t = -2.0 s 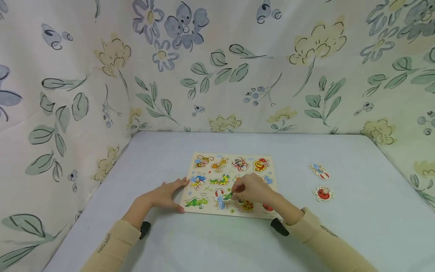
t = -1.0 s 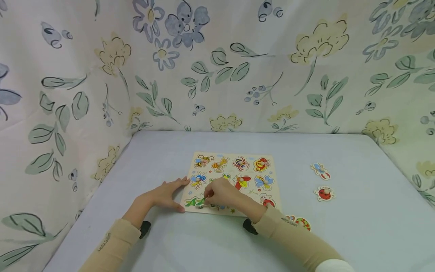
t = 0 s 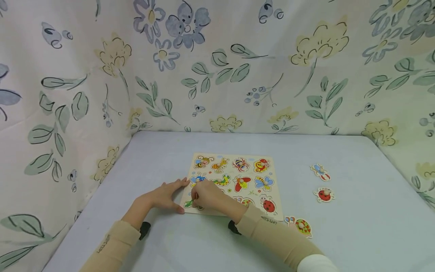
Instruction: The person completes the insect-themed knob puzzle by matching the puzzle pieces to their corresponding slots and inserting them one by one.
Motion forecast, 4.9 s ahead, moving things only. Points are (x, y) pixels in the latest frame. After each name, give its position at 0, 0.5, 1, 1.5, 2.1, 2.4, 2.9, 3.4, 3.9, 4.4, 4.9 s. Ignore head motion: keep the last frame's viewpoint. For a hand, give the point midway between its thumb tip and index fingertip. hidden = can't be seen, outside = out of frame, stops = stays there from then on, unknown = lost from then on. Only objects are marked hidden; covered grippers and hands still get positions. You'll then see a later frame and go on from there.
right hand: (191, 205) (191, 205) (193, 205) (198, 202) (215, 197) (225, 193) (231, 191) (247, 187) (270, 180) (301, 170) (318, 170)

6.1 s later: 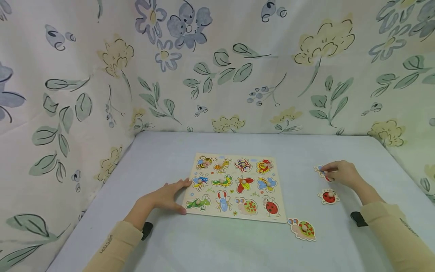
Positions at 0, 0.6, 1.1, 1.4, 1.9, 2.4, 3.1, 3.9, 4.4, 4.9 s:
blue stag beetle puzzle piece with red pincers: (324, 173) (323, 175) (305, 177) (294, 182) (278, 186) (265, 187) (242, 196) (226, 201) stops
right hand: (325, 175) (323, 175) (305, 176) (296, 180) (282, 185) (270, 190) (244, 197) (226, 200) (221, 203) (220, 204)

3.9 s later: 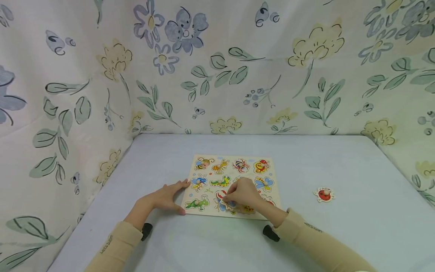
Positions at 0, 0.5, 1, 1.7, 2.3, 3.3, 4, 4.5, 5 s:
right hand: (224, 200) (220, 203) (218, 204) (218, 203) (220, 203) (223, 201) (247, 200) (272, 206) (293, 213)

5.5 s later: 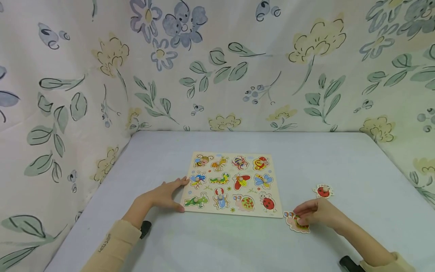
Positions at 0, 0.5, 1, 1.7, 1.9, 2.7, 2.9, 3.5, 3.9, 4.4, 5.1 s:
pink snail puzzle piece: (297, 221) (297, 222) (297, 222) (298, 221) (291, 218) (262, 210) (255, 208) (245, 203) stops
right hand: (297, 220) (296, 223) (296, 224) (297, 221) (291, 219) (259, 210) (252, 209) (242, 204) stops

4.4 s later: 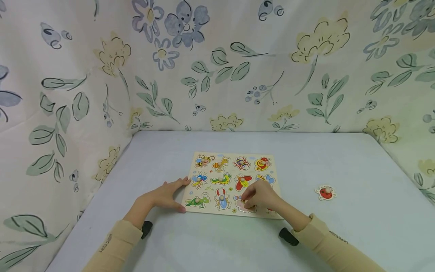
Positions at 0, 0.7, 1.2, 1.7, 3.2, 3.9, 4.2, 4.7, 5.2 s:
red ladybug puzzle piece: (326, 193) (326, 193) (326, 193) (326, 193) (325, 193) (310, 196) (297, 200) (283, 204) (272, 204)
right hand: (243, 205) (243, 205) (253, 198) (273, 194) (326, 190) (310, 192) (296, 197) (279, 201) (269, 202)

